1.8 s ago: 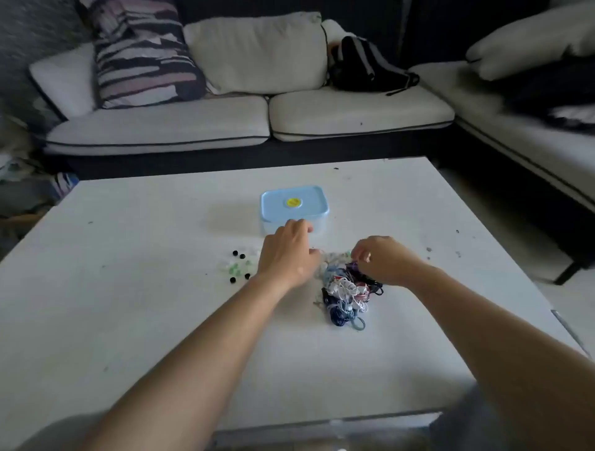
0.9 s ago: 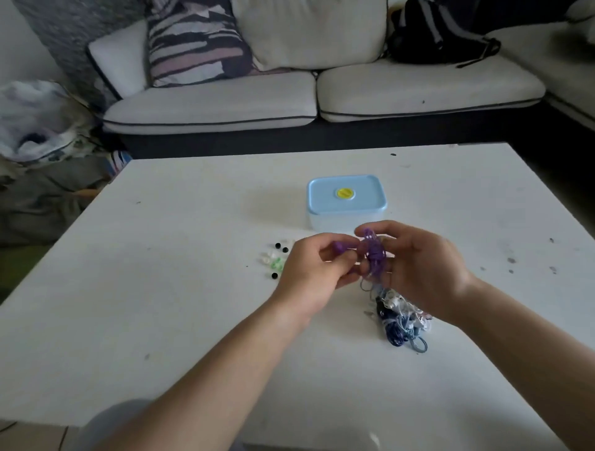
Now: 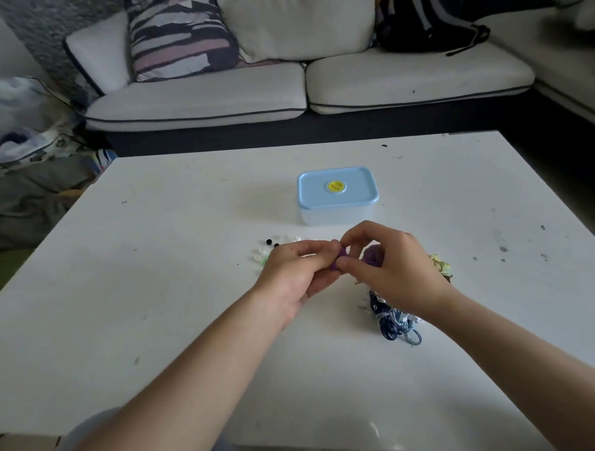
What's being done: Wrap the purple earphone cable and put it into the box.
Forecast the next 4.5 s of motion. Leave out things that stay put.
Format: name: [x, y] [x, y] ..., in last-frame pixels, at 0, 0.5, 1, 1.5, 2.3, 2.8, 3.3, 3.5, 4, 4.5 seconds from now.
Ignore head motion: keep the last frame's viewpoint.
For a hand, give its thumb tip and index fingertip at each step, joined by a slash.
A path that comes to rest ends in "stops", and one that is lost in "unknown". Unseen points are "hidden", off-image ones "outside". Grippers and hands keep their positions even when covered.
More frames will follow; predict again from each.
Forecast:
purple earphones: [370, 255] [376, 251] [374, 268] [373, 264] [366, 256] [368, 260] [370, 262] [371, 265] stops
white silicone ear tip: hidden hidden hidden hidden [331, 229] [333, 235] [335, 240] [336, 241] stops
left hand: [338, 245]/[342, 248] [289, 251]/[299, 250] [302, 271]/[308, 276] [300, 247]/[303, 248] [325, 236]/[331, 221] [327, 242]/[335, 228] [333, 243]/[336, 230] [334, 245]/[337, 232] stops
right hand: [338, 261]/[341, 251] [365, 228]/[354, 238] [361, 244]/[347, 248] [360, 243]/[354, 242] [351, 237]/[347, 232] [348, 239]/[346, 236] [350, 244]/[343, 243] stops

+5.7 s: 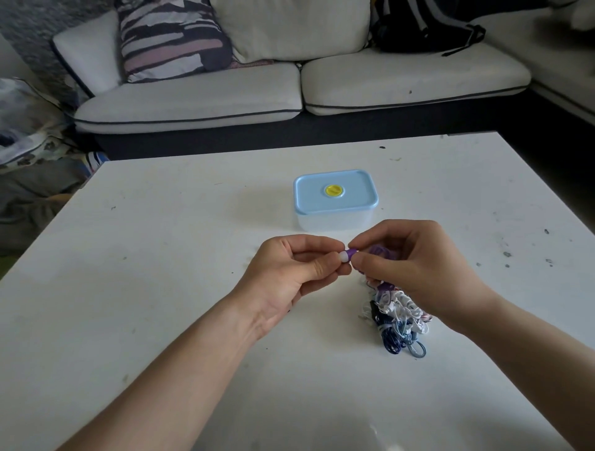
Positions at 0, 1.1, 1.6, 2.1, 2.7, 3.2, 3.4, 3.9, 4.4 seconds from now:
purple earphones: [379, 259] [387, 274] [386, 272] [386, 275] [386, 264] [384, 271] [382, 271] [387, 266] [390, 257]
white silicone ear tip: [343, 257] [351, 251] [354, 248] [352, 251] [365, 233] [355, 244] [352, 245] [352, 255] [355, 262]
left hand: [345, 261]/[346, 249] [349, 253]/[350, 239] [354, 250]/[352, 243] [355, 256]/[350, 245] [349, 272]/[356, 258] [346, 251]/[353, 243] [347, 249]/[353, 244] [352, 262]/[360, 254] [354, 267]/[363, 260]
right hand: [351, 258]/[351, 256] [362, 259]/[352, 257] [361, 254]/[354, 260] [362, 260]/[352, 257] [374, 239]/[363, 239] [368, 248]/[365, 248] [356, 252]/[362, 250] [355, 258]/[362, 256] [360, 263]/[365, 260]

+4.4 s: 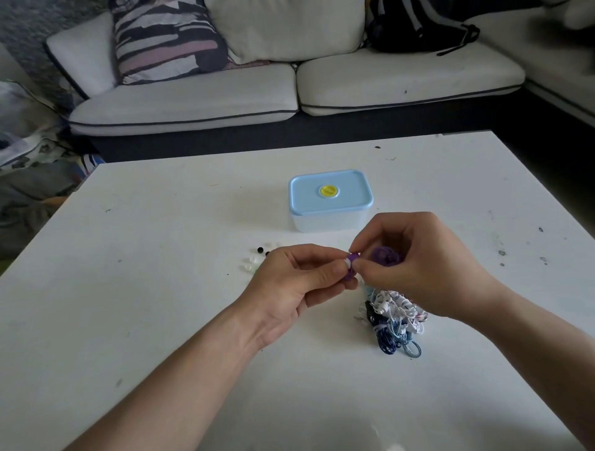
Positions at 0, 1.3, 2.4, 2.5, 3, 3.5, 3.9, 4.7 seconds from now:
purple earphones: [382, 258] [377, 259] [374, 279] [374, 281] [370, 290] [367, 295] [367, 309] [376, 289]
white silicone ear tip: [347, 263] [343, 261] [342, 247] [341, 252] [348, 259] hidden hidden hidden
left hand: [346, 268]/[355, 261] [344, 265]/[352, 261] [336, 278]/[342, 261] [334, 277]/[340, 261] [335, 284]/[338, 263] [335, 283]/[332, 271] [341, 288]/[341, 273] [295, 249]/[297, 252]
right hand: [352, 264]/[357, 261] [350, 263]/[350, 259] [357, 254]/[339, 231] [356, 257]/[336, 239] [348, 256]/[329, 248] [357, 270]/[346, 268] [346, 261]/[351, 280] [351, 257]/[348, 265]

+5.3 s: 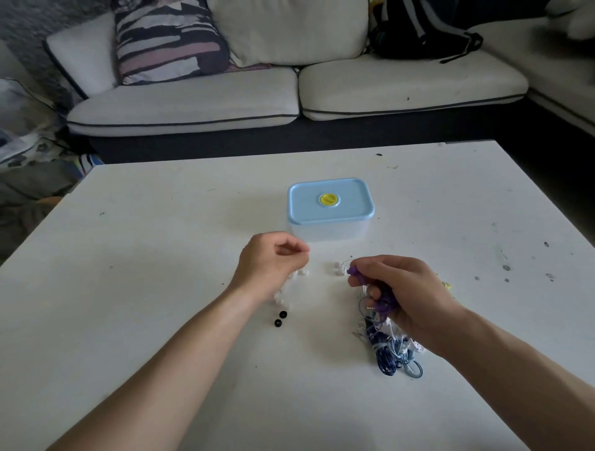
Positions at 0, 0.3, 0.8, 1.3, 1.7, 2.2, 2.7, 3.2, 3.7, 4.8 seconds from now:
purple earphones: [383, 297] [370, 302] [367, 300] [368, 302] [372, 309] [370, 312] [373, 312] [375, 311] [376, 292] [377, 303]
white silicone ear tip: hidden [319, 270] [322, 268] [325, 269] [325, 281] [326, 286] [329, 286] [330, 286] [333, 286] [337, 275]
left hand: [306, 256]/[307, 252] [315, 279]/[318, 263] [320, 279]/[321, 260] [320, 279]/[327, 265] [328, 288]/[328, 273] [329, 294]/[331, 277] [331, 294]/[333, 279] [331, 293]/[335, 278] [338, 290]/[337, 278] [334, 279]/[334, 271]
right hand: [356, 267]/[349, 275] [344, 265]/[332, 271] [346, 267]/[335, 269] [343, 268]/[335, 274] [342, 278]/[332, 284] [338, 279]/[333, 285] [341, 283]/[333, 290] [342, 282]/[334, 288] [337, 281]/[337, 283] [346, 270]/[343, 277]

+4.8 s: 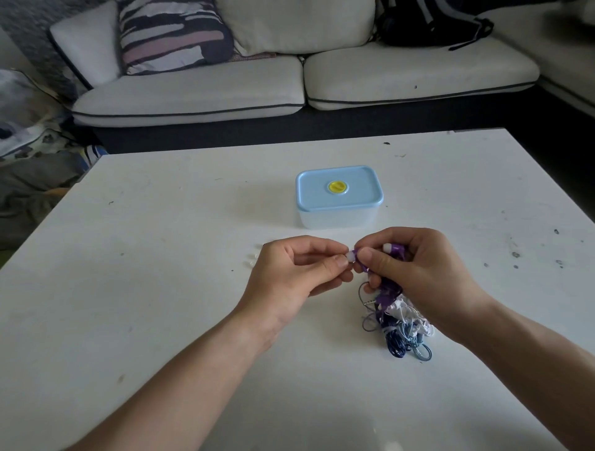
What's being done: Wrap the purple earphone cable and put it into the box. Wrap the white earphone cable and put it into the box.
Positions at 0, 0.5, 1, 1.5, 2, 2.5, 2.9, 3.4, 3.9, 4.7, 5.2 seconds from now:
purple earphones: [389, 285] [391, 288] [393, 288] [423, 273] [401, 226] [385, 230] [386, 182] [330, 186] [343, 188] stops
light blue box lid: [338, 187] [338, 187] [338, 187] [338, 187] [338, 187] [344, 181] [290, 141] [266, 165] [271, 177] [342, 203] [342, 203]
translucent plastic box: [338, 213] [338, 213] [338, 213] [338, 213] [338, 213] [338, 213] [338, 213] [338, 213] [347, 189] [340, 190] [340, 190]
white silicone ear tip: [351, 257] [353, 259] [351, 261] [396, 242] hidden hidden hidden hidden hidden hidden hidden
left hand: [348, 260]/[347, 253] [350, 262]/[350, 258] [351, 264]/[347, 255] [334, 239]/[339, 241] [325, 217]/[324, 197] [339, 210]/[329, 202] [287, 154]/[281, 160] [260, 169]/[266, 176] [267, 185]/[268, 189] [328, 225]/[330, 221] [319, 241]/[335, 224]
right hand: [359, 252]/[356, 258] [360, 254]/[355, 263] [363, 259]/[352, 263] [395, 244]/[381, 241] [393, 190]/[388, 203] [380, 206]/[380, 207] [401, 157]/[394, 162] [344, 167]/[345, 174] [397, 188]/[391, 198] [391, 215]/[382, 220] [346, 262]/[336, 246]

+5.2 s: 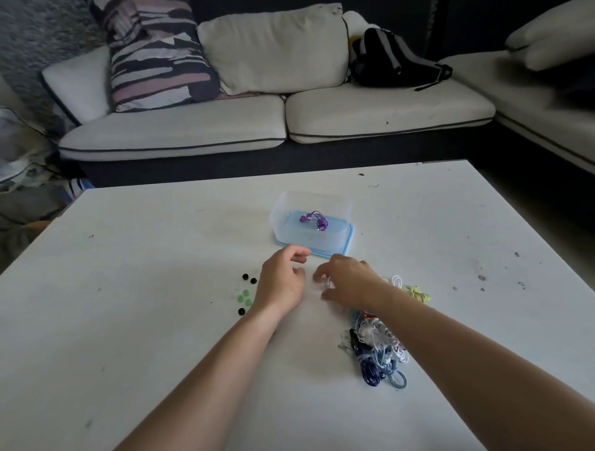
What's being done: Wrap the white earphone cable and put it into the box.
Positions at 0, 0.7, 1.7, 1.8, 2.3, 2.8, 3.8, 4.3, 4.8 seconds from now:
white earphones: [364, 295] [365, 315] [360, 350] [340, 349] [336, 346] [343, 341] [351, 336] [352, 340] [354, 344]
white silicone ear tip: hidden hidden [320, 284] [317, 282] [305, 275] [311, 278] [314, 285] [318, 291] [319, 295]
left hand: [295, 270]/[309, 253] [281, 286]/[288, 282] [320, 293]/[318, 282] [319, 294]/[315, 277] [298, 281]/[303, 264] [308, 290]/[310, 271] [312, 293]/[314, 277] [315, 297]/[316, 282] [316, 303]/[318, 287]
right hand: [323, 290]/[313, 274] [335, 265]/[335, 261] [344, 282]/[336, 281] [334, 285]/[327, 284] [317, 280]/[316, 281] [320, 280]/[321, 284] [328, 285]/[322, 285] [328, 291]/[326, 290] [330, 293]/[327, 294]

